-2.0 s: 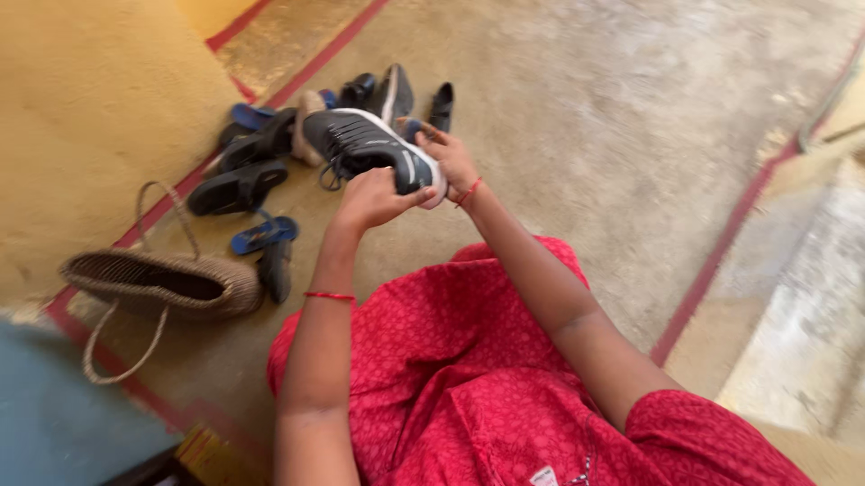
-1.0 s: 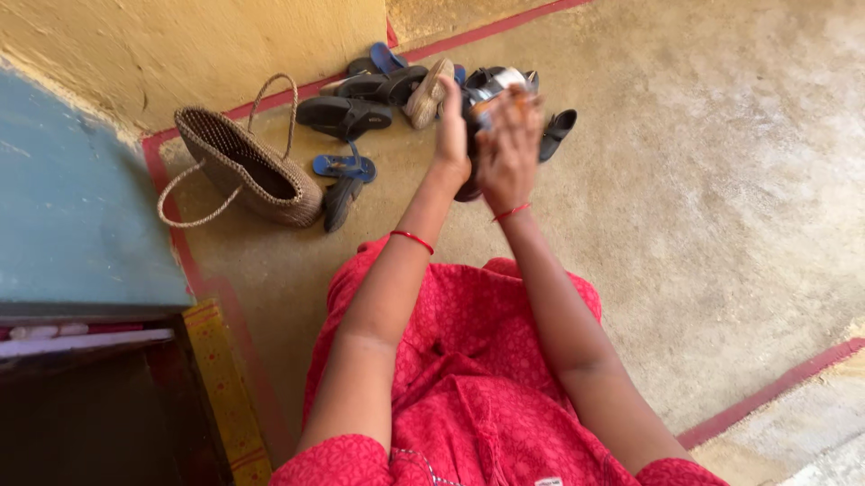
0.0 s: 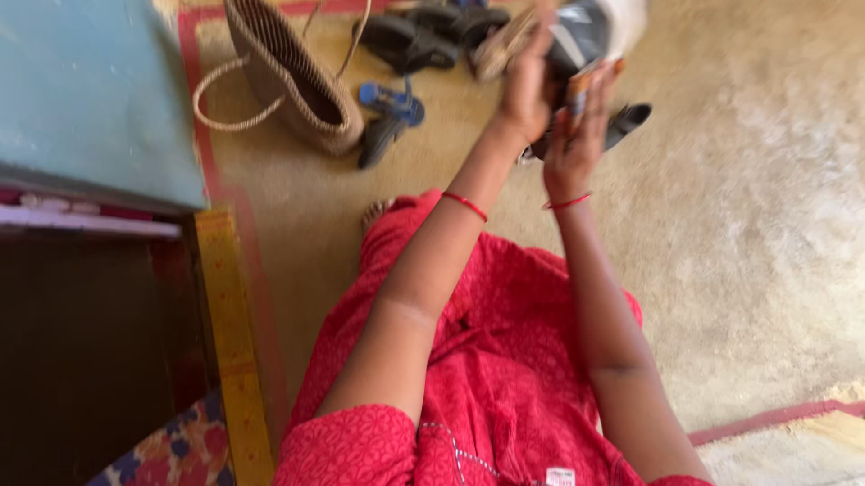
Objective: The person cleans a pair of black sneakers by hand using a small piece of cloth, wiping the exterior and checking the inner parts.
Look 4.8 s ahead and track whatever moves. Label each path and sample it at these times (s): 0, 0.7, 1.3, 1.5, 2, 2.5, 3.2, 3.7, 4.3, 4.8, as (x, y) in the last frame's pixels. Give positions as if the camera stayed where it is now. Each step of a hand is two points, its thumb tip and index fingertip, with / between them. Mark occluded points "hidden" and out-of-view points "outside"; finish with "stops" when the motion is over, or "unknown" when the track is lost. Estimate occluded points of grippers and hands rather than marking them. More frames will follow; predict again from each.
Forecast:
black sneaker with white sole: (578, 54) (486, 23) (323, 5) (327, 2) (350, 2) (469, 41) (497, 67) (540, 75) (568, 128) (518, 145)
small orange and blue cloth: (581, 89) (539, 94) (454, 117) (433, 122) (390, 134) (570, 173) (601, 224) (596, 158) (581, 147) (593, 138)
woven basket bag with handles: (292, 74) (292, 74) (292, 74) (242, 29) (266, 66) (556, 115) (650, 183) (651, 172) stops
left hand: (542, 14)/(585, 14) outside/(513, 3) outside outside outside (442, 2)/outside (491, 36)/(499, 27) (538, 46)/(536, 68) (564, 67)/(580, 107) (594, 141)/(553, 164)
right hand: (565, 112)/(593, 80) (544, 93)/(537, 89) (383, 130)/(380, 140) (365, 133)/(360, 141) (398, 128)/(391, 131) (581, 163)/(580, 156) (616, 223)/(623, 215) (619, 145)/(609, 145) (570, 154)/(583, 121) (589, 140)/(586, 137)

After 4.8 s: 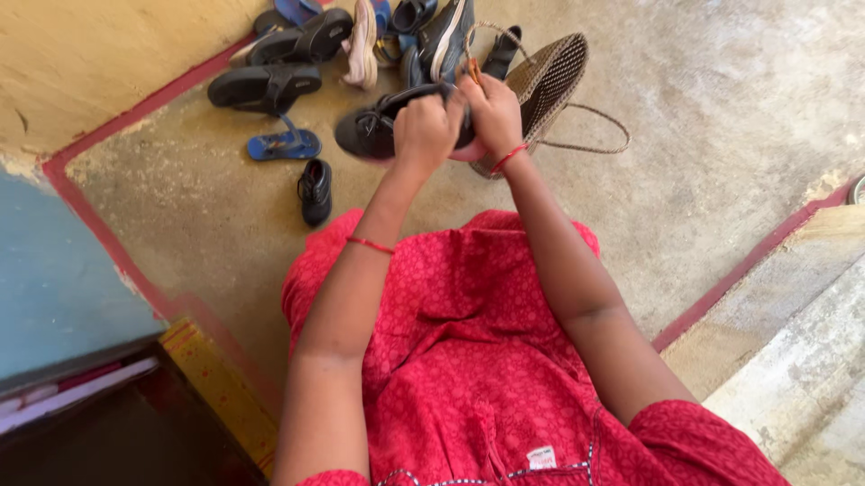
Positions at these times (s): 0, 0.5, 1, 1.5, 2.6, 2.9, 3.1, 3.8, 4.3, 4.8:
black sneaker with white sole: (403, 121) (411, 110) (409, 125) (428, 91) (460, 70) (433, 37) (441, 68) (430, 67) (426, 56) (395, 53)
small orange and blue cloth: (473, 73) (418, 90) (445, 72) (469, 56) (513, 23) (423, 57) (456, 45) (504, 21) (464, 49) (408, 92)
left hand: (468, 83)/(448, 119) (376, 38)/(408, 87) (463, 71)/(440, 122) (454, 159)/(412, 136) (458, 66)/(456, 86) (402, 25)/(423, 71) (418, 35)/(420, 89) (413, 37)/(400, 91) (372, 18)/(392, 84) (339, 14)/(386, 60)
right hand: (470, 77)/(467, 74) (420, 112)/(416, 79) (471, 76)/(457, 87) (454, 68)/(447, 58) (509, 38)/(522, 3) (426, 87)/(425, 48) (469, 45)/(466, 9) (501, 40)/(511, 12) (473, 64)/(468, 44) (423, 99)/(411, 84)

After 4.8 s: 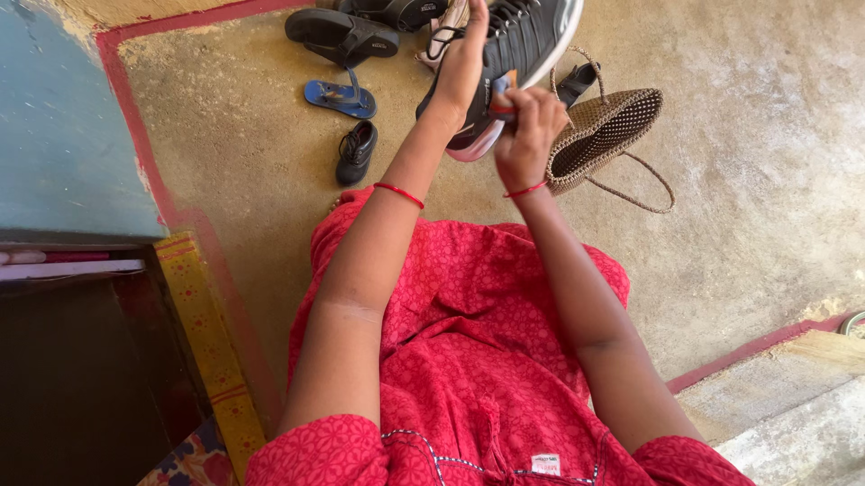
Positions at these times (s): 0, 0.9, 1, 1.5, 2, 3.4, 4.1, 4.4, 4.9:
black sneaker with white sole: (507, 57) (526, 68) (536, 75) (541, 74) (544, 67) (506, 72) (518, 76) (521, 70) (514, 76)
small orange and blue cloth: (504, 97) (579, 88) (583, 118) (580, 132) (586, 126) (598, 111) (572, 81) (578, 88) (560, 80)
left hand: (474, 3)/(492, 61) (502, 19)/(478, 74) (522, 46)/(473, 89) (522, 42)/(496, 80) (512, 44)/(519, 54) (500, 43)/(490, 56) (543, 122)/(541, 115) (552, 107)/(540, 96) (545, 111)/(533, 107)
right hand: (514, 108)/(512, 90) (613, 75)/(592, 60) (631, 72)/(582, 58) (633, 70)/(596, 55) (641, 74)/(600, 53) (619, 81)/(605, 82) (565, 82)/(558, 67) (567, 85)/(569, 78) (564, 85)/(550, 68)

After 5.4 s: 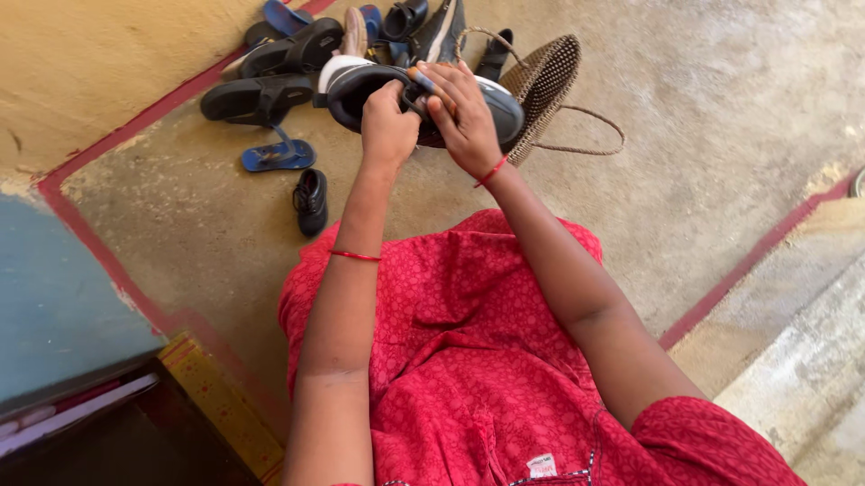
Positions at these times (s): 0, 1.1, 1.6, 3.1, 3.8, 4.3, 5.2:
black sneaker with white sole: (419, 108) (418, 97) (418, 96) (451, 68) (443, 76) (427, 62) (429, 64)
small orange and blue cloth: (423, 81) (466, 55) (433, 84) (461, 55) (472, 63) (499, 36) (460, 44)
left hand: (427, 95)/(418, 90) (423, 80)/(420, 86) (413, 49)/(409, 86) (442, 34)/(441, 56) (440, 40)/(431, 69) (410, 39)/(412, 73) (403, 39)/(414, 49)
right hand: (432, 102)/(422, 74) (462, 65)/(466, 49) (423, 117)/(439, 68) (459, 71)/(461, 38) (473, 77)/(471, 42) (503, 54)/(502, 29) (475, 67)/(452, 31)

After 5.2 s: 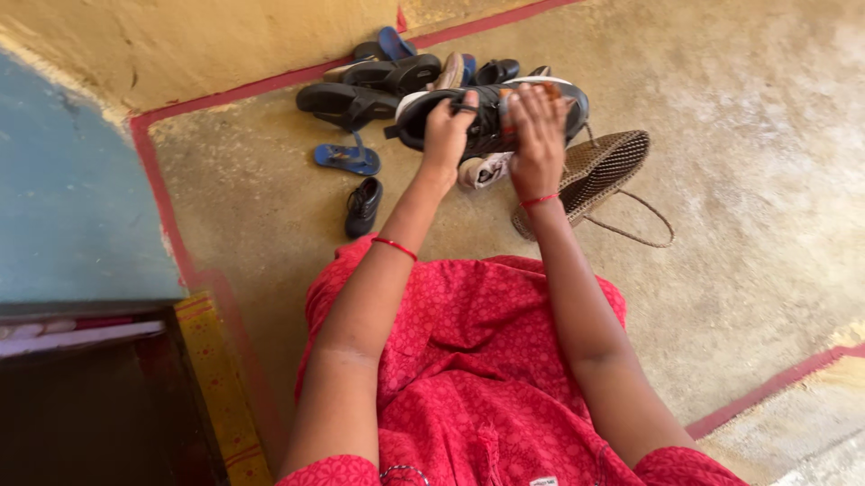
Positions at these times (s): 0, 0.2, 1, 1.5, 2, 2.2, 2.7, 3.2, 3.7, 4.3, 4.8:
black sneaker with white sole: (489, 119) (489, 109) (496, 107) (498, 83) (499, 119) (499, 119) (487, 101) (496, 110) (472, 112) (427, 95) (421, 109)
small orange and blue cloth: (520, 108) (567, 101) (575, 97) (490, 142) (601, 100) (606, 99) (533, 117) (568, 111) (497, 137) (495, 115) (478, 132)
left hand: (473, 93)/(480, 104) (466, 92)/(473, 102) (449, 97)/(459, 87) (447, 95)/(452, 91) (452, 100)/(463, 92) (454, 98)/(465, 92) (436, 91)/(456, 87) (446, 97)/(462, 93) (429, 94)/(447, 108) (453, 115)/(437, 108) (412, 109)/(411, 119)
right hand: (529, 131)/(516, 96) (579, 124)/(574, 78) (571, 124)/(578, 91) (493, 138)/(488, 136) (591, 107)/(594, 97) (599, 107)/(602, 96) (525, 136)/(526, 120) (565, 108)/(569, 109) (497, 142)/(500, 131) (504, 135)/(498, 110) (471, 131)/(476, 122)

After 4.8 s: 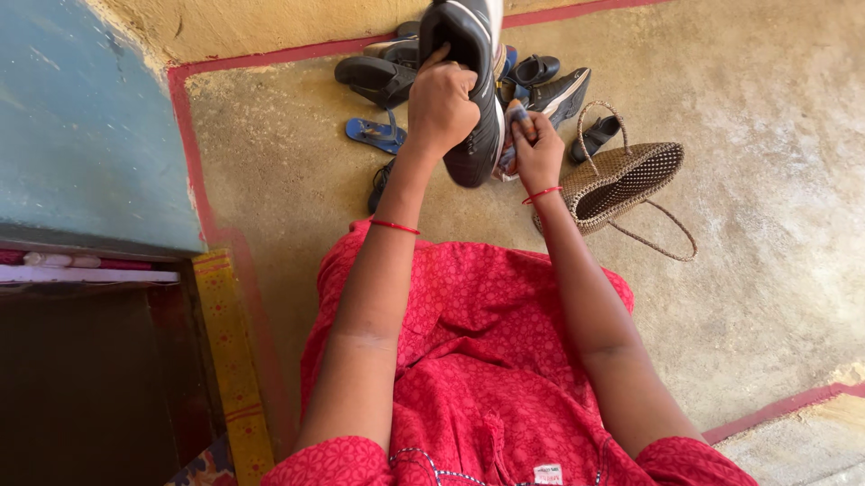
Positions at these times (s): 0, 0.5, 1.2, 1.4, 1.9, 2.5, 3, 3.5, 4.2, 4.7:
black sneaker with white sole: (470, 92) (496, 133) (483, 102) (465, 88) (480, 112) (505, 132) (489, 109) (490, 129) (486, 99) (484, 110)
small orange and blue cloth: (520, 124) (578, 99) (508, 130) (486, 141) (523, 122) (607, 98) (543, 102) (545, 111) (529, 142) (525, 136)
left hand: (461, 91)/(459, 101) (478, 119)/(477, 122) (449, 86)/(469, 77) (422, 77)/(440, 62) (447, 87)/(472, 82) (480, 102)/(501, 101) (455, 81)/(478, 70) (466, 93)/(488, 93) (443, 79)/(465, 70) (453, 78)/(476, 71)
right hand: (514, 122)/(520, 114) (578, 92)/(585, 93) (514, 144)/(507, 134) (494, 161)/(484, 154) (501, 142)/(501, 140) (610, 117)/(618, 94) (531, 128)/(520, 117) (537, 113)/(548, 100) (542, 124)/(534, 125) (527, 118)/(529, 120)

